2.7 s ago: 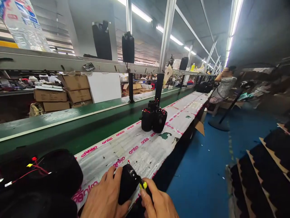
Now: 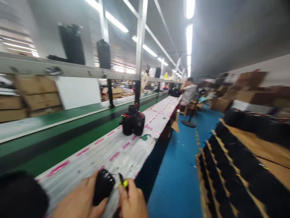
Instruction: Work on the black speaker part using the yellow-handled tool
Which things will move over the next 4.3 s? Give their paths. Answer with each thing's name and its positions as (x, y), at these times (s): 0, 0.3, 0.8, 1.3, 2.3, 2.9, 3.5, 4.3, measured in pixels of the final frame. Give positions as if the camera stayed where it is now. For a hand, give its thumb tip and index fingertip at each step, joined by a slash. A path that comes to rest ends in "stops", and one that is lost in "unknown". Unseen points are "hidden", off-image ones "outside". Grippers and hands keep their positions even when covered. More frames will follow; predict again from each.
black speaker housing: (102, 189) (100, 194) (103, 196) (107, 200) (110, 198) (113, 202) (103, 199) (87, 201)
yellow and black utility knife: (125, 183) (119, 195) (117, 188) (118, 191) (122, 194) (125, 195) (119, 192) (103, 197)
left hand: (101, 197)/(99, 173) (98, 203)/(98, 173) (103, 202)/(98, 177) (104, 208)/(101, 178) (108, 207)/(107, 174) (111, 211)/(108, 175) (106, 204)/(95, 173) (98, 192)/(72, 174)
right hand: (121, 189)/(118, 192) (118, 198)/(117, 198) (117, 193)/(117, 195) (117, 198)/(119, 197) (120, 198)/(121, 202) (125, 202)/(126, 206) (117, 196)/(118, 201) (104, 201)/(105, 208)

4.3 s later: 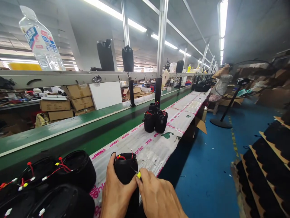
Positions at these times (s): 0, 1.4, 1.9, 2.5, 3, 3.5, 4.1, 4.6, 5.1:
black speaker housing: (126, 176) (143, 175) (144, 183) (130, 189) (130, 195) (129, 187) (127, 194) (141, 190) (141, 188)
yellow and black utility knife: (139, 175) hidden (155, 174) (163, 172) (149, 173) (144, 174) (150, 172) (155, 180) (153, 188)
left hand: (134, 171)/(113, 154) (141, 180)/(137, 166) (149, 192)/(139, 160) (136, 177)/(127, 157) (130, 197)/(127, 164) (136, 191)/(123, 162) (130, 188)/(134, 166) (141, 193)/(133, 168) (137, 187)/(132, 168)

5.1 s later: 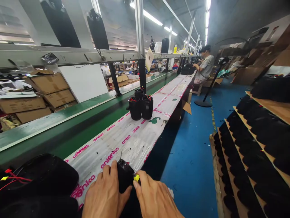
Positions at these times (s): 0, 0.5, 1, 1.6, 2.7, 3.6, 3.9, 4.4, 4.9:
yellow and black utility knife: (136, 177) (133, 178) (132, 176) (130, 173) (135, 168) (131, 173) (130, 172) (136, 172) (131, 174)
left hand: (120, 180)/(114, 162) (121, 180)/(115, 162) (123, 178)/(115, 163) (119, 178)/(114, 163) (122, 178)/(114, 160) (122, 183)/(115, 163) (122, 183)/(116, 160) (118, 189)/(112, 164) (118, 188)/(115, 164)
right hand: (138, 182)/(136, 181) (134, 183)/(134, 183) (137, 180)/(133, 182) (139, 179)/(133, 176) (132, 171)/(134, 175) (138, 180)/(134, 175) (133, 176)/(133, 174) (133, 174)/(132, 176) (132, 179)/(133, 183)

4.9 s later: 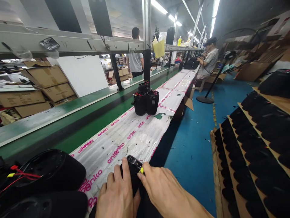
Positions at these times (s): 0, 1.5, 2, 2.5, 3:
black speaker housing: (134, 176) hidden hidden hidden (126, 169)
yellow and black utility knife: (142, 170) (141, 169) (144, 168) (148, 166) (138, 164)
right hand: (143, 175)/(144, 179) (146, 173)/(144, 173) unknown

